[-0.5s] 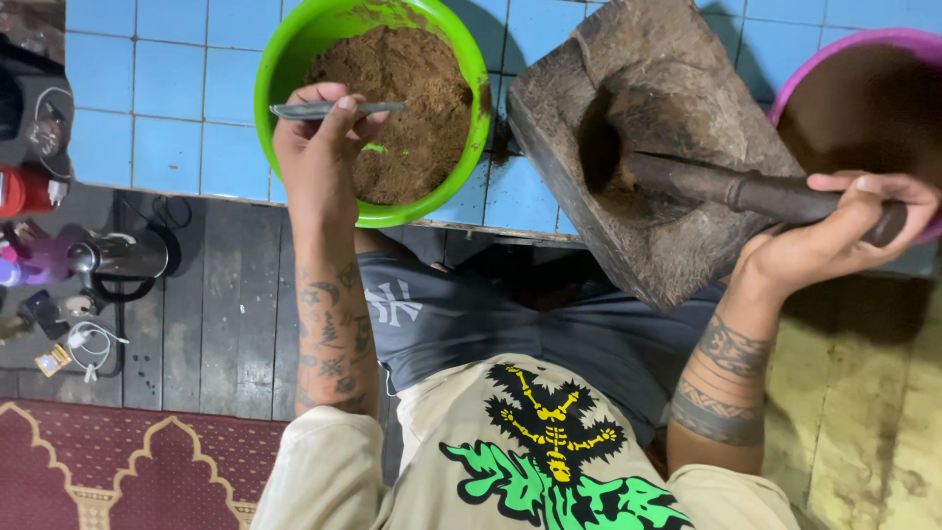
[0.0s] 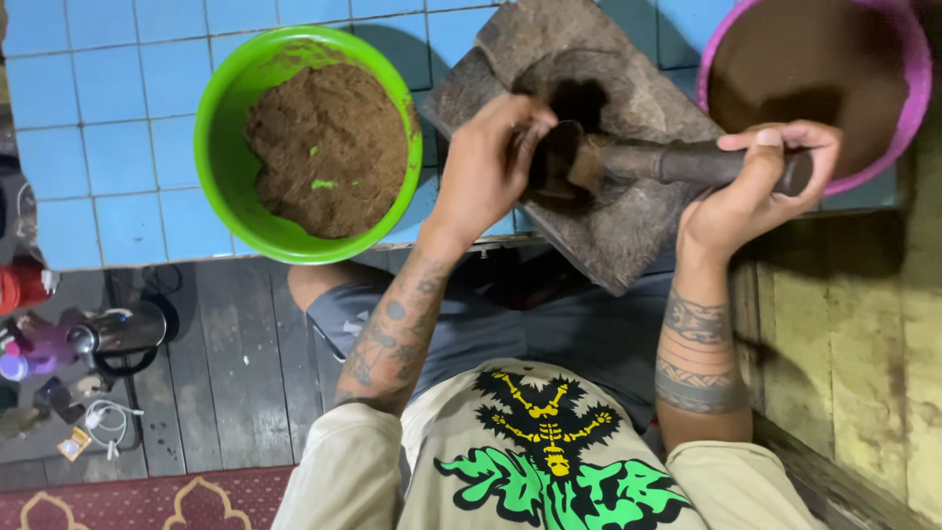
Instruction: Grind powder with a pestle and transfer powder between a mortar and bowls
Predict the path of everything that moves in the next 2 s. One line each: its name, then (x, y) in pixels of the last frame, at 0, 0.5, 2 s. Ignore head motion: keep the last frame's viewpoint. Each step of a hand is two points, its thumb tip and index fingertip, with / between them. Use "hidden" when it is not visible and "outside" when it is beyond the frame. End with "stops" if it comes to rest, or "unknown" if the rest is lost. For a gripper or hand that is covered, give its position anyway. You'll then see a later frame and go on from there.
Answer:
metal spoon: (383, 142) (522, 124) (286, 216)
left hand: (535, 121)/(544, 123) (488, 124)/(494, 124) (257, 215)/(273, 210)

